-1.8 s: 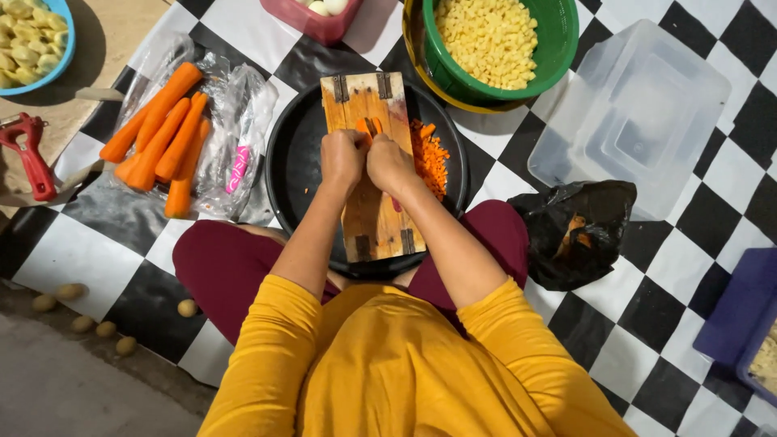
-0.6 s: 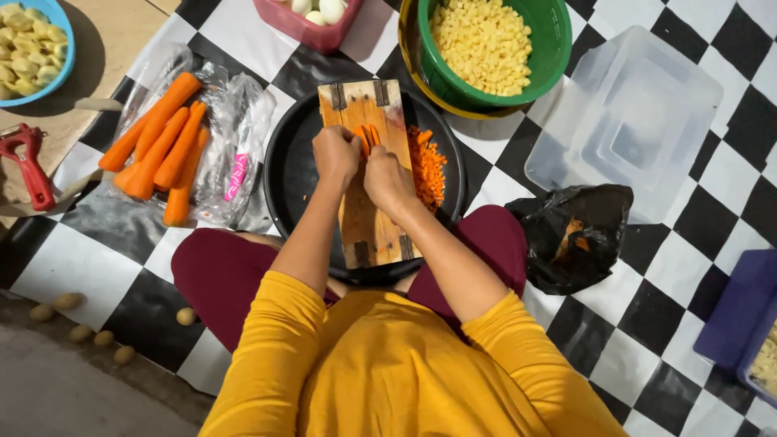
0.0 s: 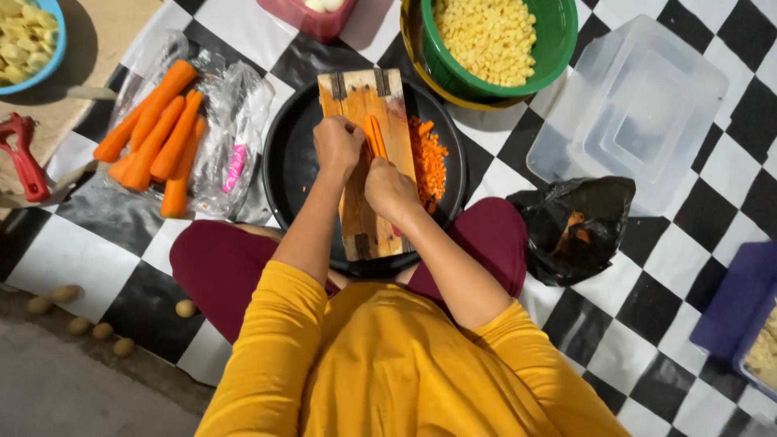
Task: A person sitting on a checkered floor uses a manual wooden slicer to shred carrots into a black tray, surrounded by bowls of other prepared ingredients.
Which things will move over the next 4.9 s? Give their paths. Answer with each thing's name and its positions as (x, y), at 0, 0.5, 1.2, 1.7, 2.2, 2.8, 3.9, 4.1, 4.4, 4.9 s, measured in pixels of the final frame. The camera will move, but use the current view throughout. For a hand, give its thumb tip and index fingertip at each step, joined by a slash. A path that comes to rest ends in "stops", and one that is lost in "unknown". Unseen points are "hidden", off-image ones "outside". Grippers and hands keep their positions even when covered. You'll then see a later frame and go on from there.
small knife with pink handle: (384, 185) (397, 227) (435, 236) (420, 177) (416, 177) (404, 173) (397, 171) (397, 184) stops
bunch of carrot strips: (374, 141) (377, 156) (381, 141) (378, 156) (372, 158) (369, 164) (367, 164) (369, 164) (374, 162) (377, 162)
left hand: (352, 133)/(355, 135) (349, 127)/(350, 128) (384, 157)/(372, 139) (386, 172)/(371, 145) (374, 172)/(368, 150) (378, 164)/(367, 158) (373, 168)/(367, 155) (372, 163)/(371, 150) (380, 150)/(371, 158) (380, 170)/(373, 150)
right hand: (379, 153)/(374, 171) (397, 244)/(396, 229) (431, 235)/(429, 243) (414, 177)/(421, 178) (408, 183)/(416, 179) (396, 174)/(404, 173) (398, 177)/(400, 178) (400, 187)/(403, 189) (398, 184)/(400, 186) (405, 200)/(406, 194)

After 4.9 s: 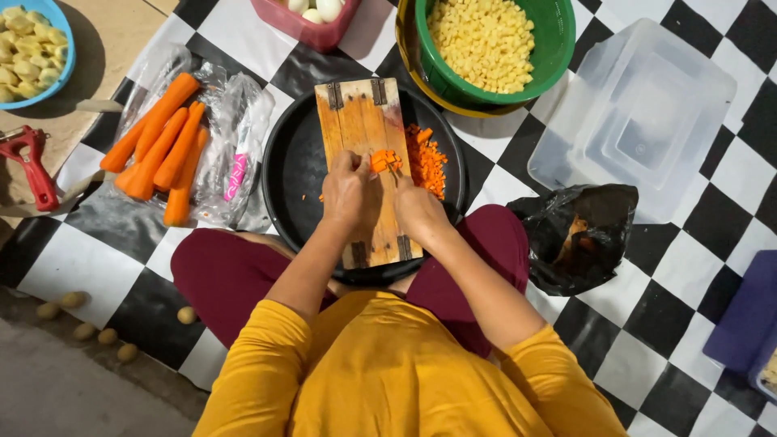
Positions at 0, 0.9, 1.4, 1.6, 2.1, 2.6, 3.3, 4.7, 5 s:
small knife with pink handle: (401, 188) (393, 189) (393, 186) (396, 188) (394, 192) (392, 194) (376, 181) (379, 196) (365, 186)
left hand: (378, 173)/(370, 154) (367, 158)/(358, 167) (368, 172)/(362, 166) (364, 169)/(358, 170) (361, 176)/(353, 174) (357, 171)/(354, 174) (355, 165)/(348, 172) (354, 182)/(344, 181) (352, 185)/(345, 180)
right hand: (403, 203)/(404, 196) (392, 197)/(398, 198) (386, 191)/(394, 196) (394, 199)/(400, 201) (392, 205)/(398, 207) (392, 205)/(398, 207) (375, 189)/(382, 190) (381, 205)/(380, 207) (365, 175)/(369, 198)

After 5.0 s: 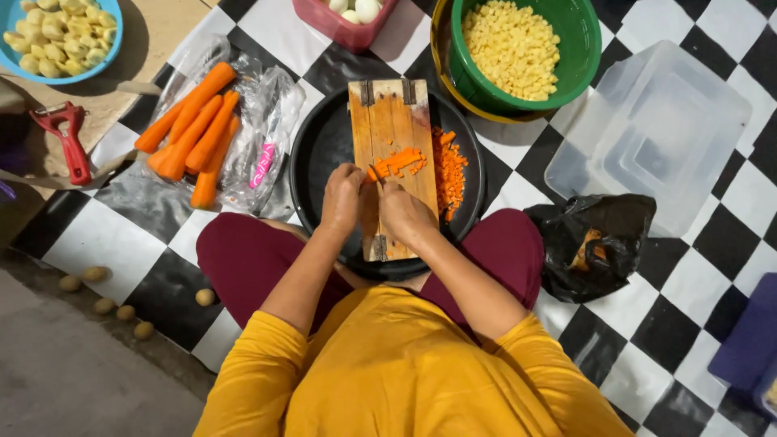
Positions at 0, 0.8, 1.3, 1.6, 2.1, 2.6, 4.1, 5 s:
small knife with pink handle: (385, 188) (404, 194) (404, 199) (413, 213) (408, 210) (405, 210) (397, 212) (387, 207)
bunch of carrot strips: (388, 166) (403, 170) (403, 174) (401, 172) (398, 171) (396, 171) (396, 168) (397, 165)
left hand: (372, 187)/(366, 181) (387, 193)/(386, 181) (389, 179)/(383, 183) (390, 183)/(376, 183) (386, 187)/(375, 185) (379, 184)/(373, 186) (365, 188)/(364, 193) (361, 187)/(362, 191)
right hand: (387, 178)/(387, 200) (398, 199)/(408, 201) (404, 204)/(410, 208) (414, 225)/(419, 225) (405, 222)/(411, 223) (400, 217)/(404, 219) (405, 225)/(405, 220) (389, 208)/(386, 216)

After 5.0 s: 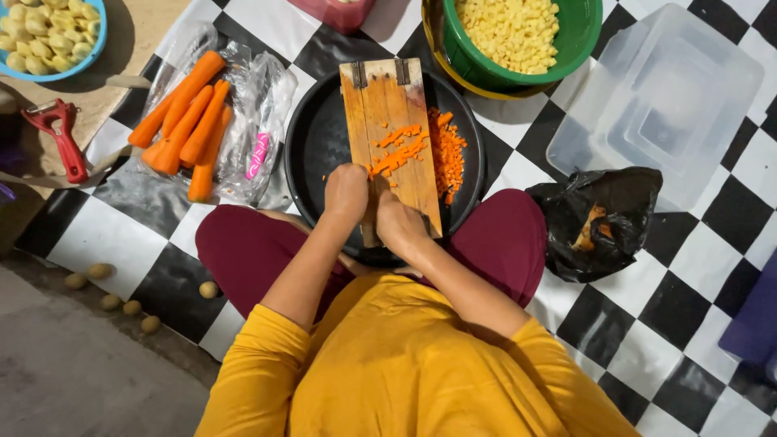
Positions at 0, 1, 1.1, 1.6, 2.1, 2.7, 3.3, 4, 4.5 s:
small knife with pink handle: (385, 199) (458, 206) (461, 210) (455, 218) (442, 228) (459, 237) (415, 191) (388, 189) (388, 193)
bunch of carrot strips: (395, 155) (401, 164) (414, 150) (454, 146) (441, 167) stops
peeled carrot: (204, 124) (204, 124) (204, 124) (204, 124) (204, 124) (196, 154) (379, 175) (395, 177) (402, 175)
left hand: (359, 179)/(360, 184) (400, 189)/(361, 144) (417, 171)/(376, 133) (463, 149)/(445, 118) (434, 151)/(431, 127) (218, 125)/(210, 114) (386, 187)/(381, 168) (402, 185)/(389, 169) (406, 183)/(394, 169)
right hand: (387, 201)/(385, 208) (452, 209)/(447, 221) (458, 209)/(455, 210) (450, 216)/(444, 228) (439, 224)/(436, 224) (450, 224)/(449, 225) (411, 203)/(421, 195) (394, 227)/(395, 205) (391, 217)/(394, 211)

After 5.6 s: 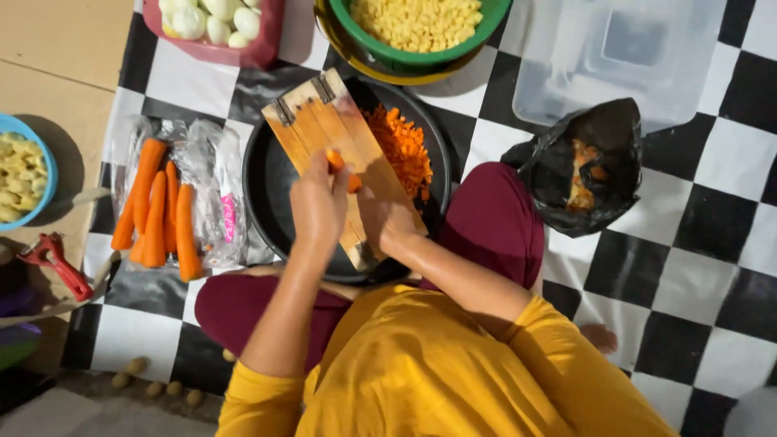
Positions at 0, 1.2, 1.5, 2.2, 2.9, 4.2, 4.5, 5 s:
small knife with pink handle: (364, 199) (345, 183) (347, 187) (354, 193) (359, 185) (389, 198) (400, 200) (362, 207)
peeled carrot: (341, 169) (331, 174) (332, 176) (336, 176) (300, 151) (296, 146) stops
left hand: (353, 168)/(336, 158) (339, 178)/(325, 166) (339, 179)/(325, 168) (346, 178)/(331, 168) (288, 133)/(279, 130) (360, 154)/(342, 139) (358, 163)/(346, 156) (340, 189)/(338, 183)
right hand: (366, 197)/(373, 209) (361, 207)/(358, 195) (361, 207)/(361, 201) (351, 204)/(360, 218) (359, 190)/(364, 199) (386, 202)/(385, 207) (399, 200)/(404, 205) (365, 188)/(377, 207)

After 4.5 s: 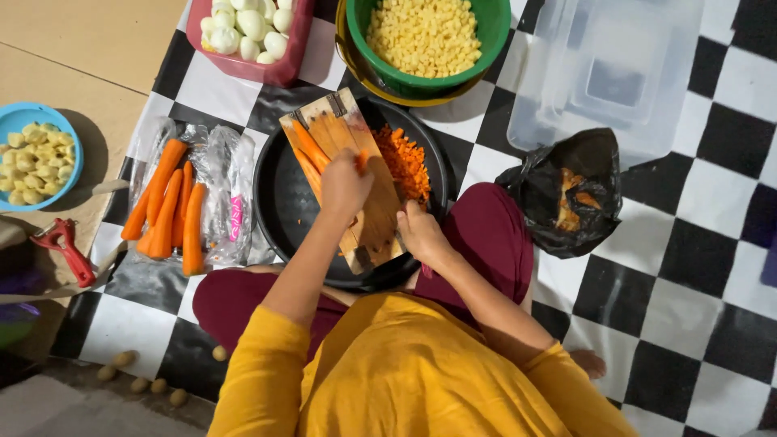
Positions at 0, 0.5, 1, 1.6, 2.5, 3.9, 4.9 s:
small knife with pink handle: (404, 211) (369, 213) (369, 210) (370, 223) (373, 213) (369, 195) (375, 201)
left hand: (368, 173)/(357, 166) (352, 192)/(349, 188) (358, 185)/(352, 187) (356, 192)/(351, 198) (310, 156)/(310, 151) (359, 183)/(360, 185) (351, 181)/(351, 188)
right hand: (404, 211)/(408, 216) (375, 194)/(383, 215) (371, 219)/(387, 206) (362, 219)/(367, 224) (373, 219)/(379, 223) (373, 201)/(377, 201) (382, 211)/(380, 209)

